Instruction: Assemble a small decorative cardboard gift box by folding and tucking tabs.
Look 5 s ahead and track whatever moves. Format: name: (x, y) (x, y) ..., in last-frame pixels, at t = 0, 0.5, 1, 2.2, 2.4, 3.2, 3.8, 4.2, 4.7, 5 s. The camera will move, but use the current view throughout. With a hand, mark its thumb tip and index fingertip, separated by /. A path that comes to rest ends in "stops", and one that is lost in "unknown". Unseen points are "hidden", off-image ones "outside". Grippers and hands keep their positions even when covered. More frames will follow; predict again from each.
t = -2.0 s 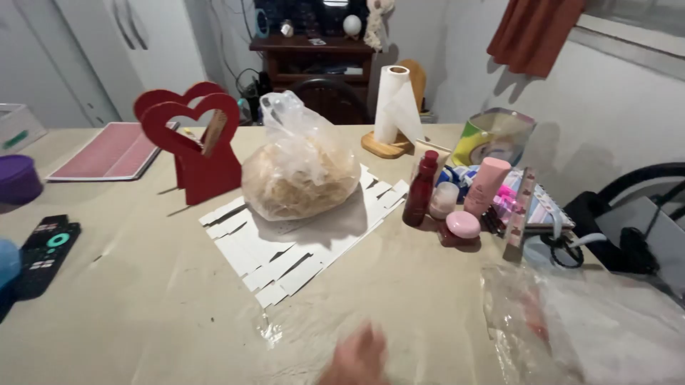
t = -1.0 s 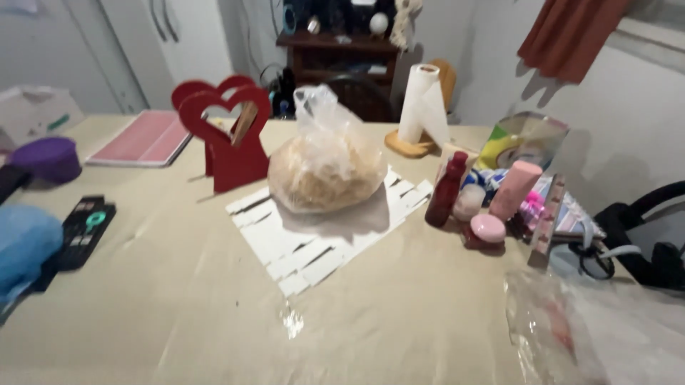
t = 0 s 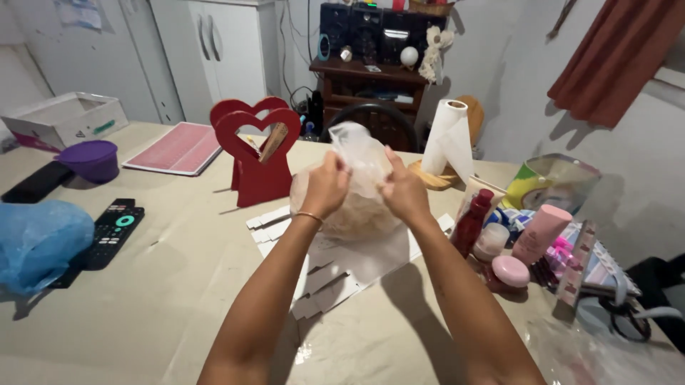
clear plastic bag of straw filler: (355, 195) (352, 208) (333, 226) (140, 262) (144, 266) (149, 252) stops
white polka-dot cardboard gift box: hidden hidden hidden (353, 219) (353, 219) (351, 217) (378, 196) (408, 251) (404, 262) (393, 247)
left hand: (345, 171)/(339, 169) (353, 198)/(335, 167) (387, 213)/(387, 184) (172, 229)/(159, 231) (191, 231)/(157, 221) (352, 235)/(337, 214) (350, 228)/(362, 203) (387, 259)/(358, 215) (382, 262)/(375, 253) (364, 246)/(356, 231)
right hand: (385, 187)/(388, 157) (400, 185)/(396, 193) (352, 254)/(355, 237) (391, 259)/(399, 246) (383, 274)/(390, 258) (363, 299)/(368, 250) (365, 248)/(392, 224) (410, 238)/(417, 242) (422, 247)/(426, 242) (437, 242)/(422, 238)

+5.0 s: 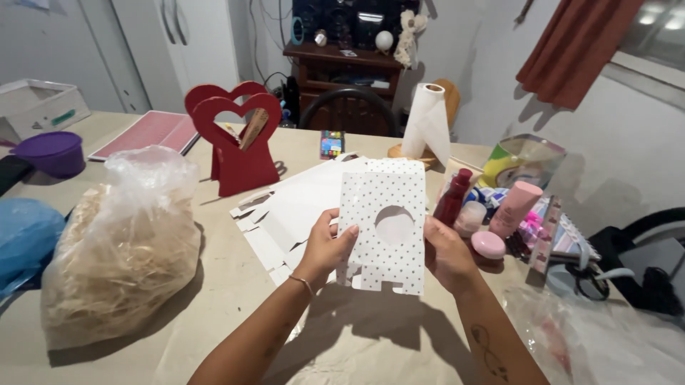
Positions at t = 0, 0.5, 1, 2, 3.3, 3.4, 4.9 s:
white polka-dot cardboard gift box: (382, 227) (382, 226) (382, 225) (373, 275) (374, 252) (370, 247) (402, 327)
pink patterned ruler: (545, 238) (545, 238) (545, 238) (552, 222) (479, 247) (486, 213) (384, 253)
left hand: (354, 228)/(344, 213) (378, 240)/(337, 202) (370, 235)/(339, 204) (387, 276)/(356, 241) (357, 269)/(366, 218) (347, 252)/(368, 215) (366, 287)/(370, 281)
right hand: (424, 220)/(410, 217) (424, 222)/(418, 209) (412, 226)/(416, 208) (528, 240)/(567, 237) (498, 299)/(500, 271) (505, 308)/(497, 273) (432, 273)/(427, 269)

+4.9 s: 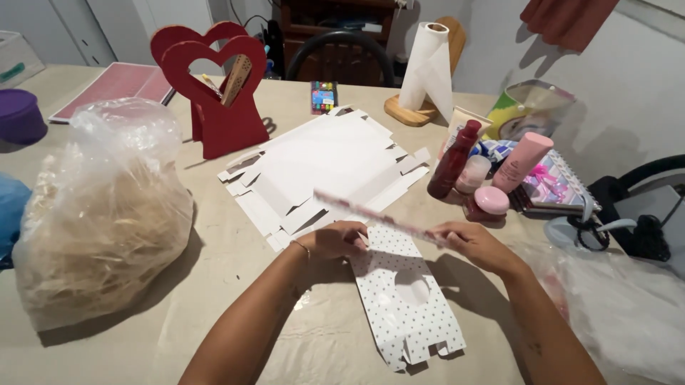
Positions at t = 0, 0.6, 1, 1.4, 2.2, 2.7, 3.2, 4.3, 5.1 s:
white polka-dot cardboard gift box: (405, 294) (401, 300) (401, 296) (402, 295) (402, 296) (402, 297) (401, 294) (364, 247) (397, 283)
pink patterned ruler: (385, 220) (390, 262) (390, 258) (392, 256) (390, 256) (393, 256) (396, 252) (404, 196) (393, 241)
left hand: (367, 256)/(370, 248) (373, 270)/(363, 235) (369, 268)/(370, 232) (371, 267)/(374, 236) (373, 264)/(381, 241) (390, 238)/(390, 224) (388, 222)/(381, 223) (307, 260)/(310, 266) (398, 317)/(394, 276)
right hand: (435, 240)/(430, 236) (417, 257)/(430, 236) (407, 252)/(404, 230) (401, 246)/(402, 229) (403, 250)/(403, 237) (402, 251)/(402, 237) (408, 264)/(410, 245) (435, 221)/(441, 220) (417, 238)/(430, 249)

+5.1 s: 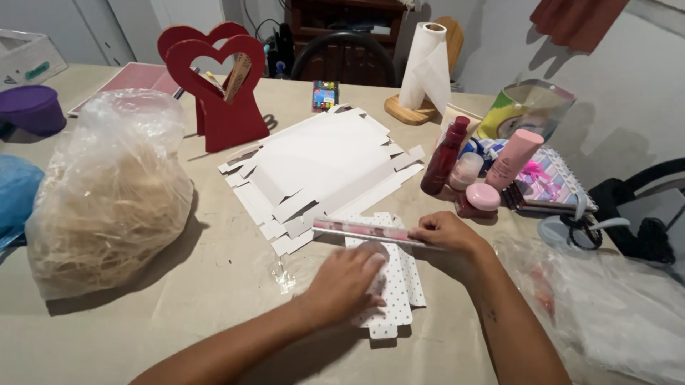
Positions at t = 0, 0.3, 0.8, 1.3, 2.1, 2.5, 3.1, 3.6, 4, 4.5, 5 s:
left hand: (387, 307)/(384, 267) (390, 304)/(367, 251) stops
right hand: (410, 232)/(423, 243) (402, 237)/(419, 230) (369, 210)/(387, 220) (357, 207)/(359, 215) (348, 205)/(356, 218) (347, 209)/(354, 229) (360, 203)/(359, 226) (395, 184)/(393, 208) (400, 193)/(397, 217) (387, 209)/(392, 225) (384, 200)/(388, 210)

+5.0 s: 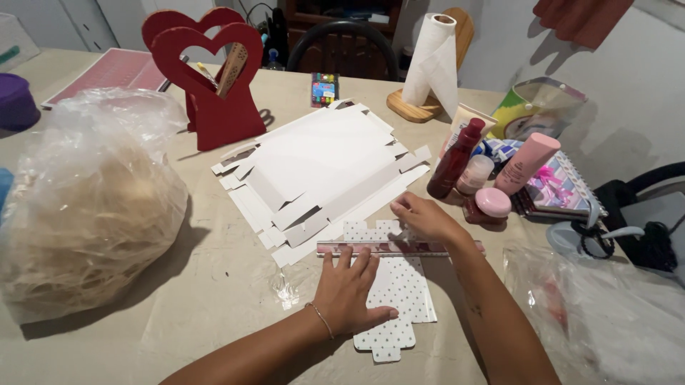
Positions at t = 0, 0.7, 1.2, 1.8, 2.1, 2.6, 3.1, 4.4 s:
white polka-dot cardboard gift box: (391, 287) (390, 280) (409, 221) (397, 157) (379, 163) (355, 158) (398, 260) (401, 269)
pink patterned ruler: (400, 249) (398, 242) (407, 254) (400, 267) (400, 267) (373, 272) (444, 181) (405, 243)
left hand: (398, 313)/(375, 254) (393, 296)/(372, 242) (339, 243)/(335, 239) (364, 263)/(356, 199) (375, 203)/(363, 185) (333, 191)/(338, 179) (379, 279)/(392, 255) (368, 239)/(370, 230)
right hand: (392, 204)/(394, 214) (404, 225)/(406, 225) (443, 185)/(442, 174) (468, 158)/(474, 161) (431, 172)/(440, 169) (418, 285)/(423, 268) (481, 209)/(464, 198) (434, 255)/(434, 239)

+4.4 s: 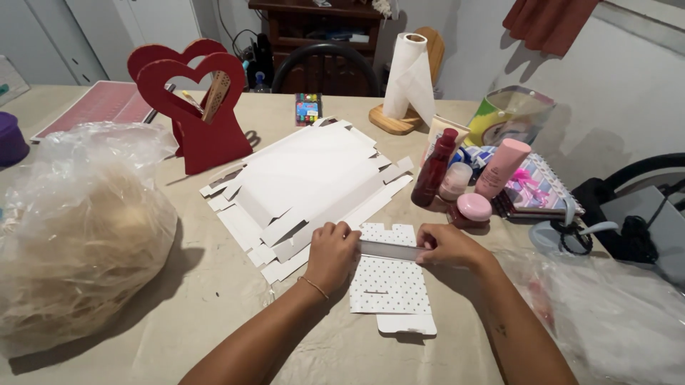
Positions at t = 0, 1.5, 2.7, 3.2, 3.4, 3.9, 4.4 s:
pink patterned ruler: (391, 251) (406, 247) stops
left hand: (357, 250)/(358, 241) (401, 305)/(386, 255) (403, 304)/(384, 260) (403, 305)/(373, 279) (403, 304)/(377, 272) (402, 305)/(386, 255) (402, 305)/(386, 254)
right hand: (421, 262)/(420, 246) (377, 209)/(382, 215) (365, 214)/(365, 225) (354, 227)/(352, 229) (358, 220)/(352, 215) (396, 196)/(395, 211) (397, 195)/(394, 207)

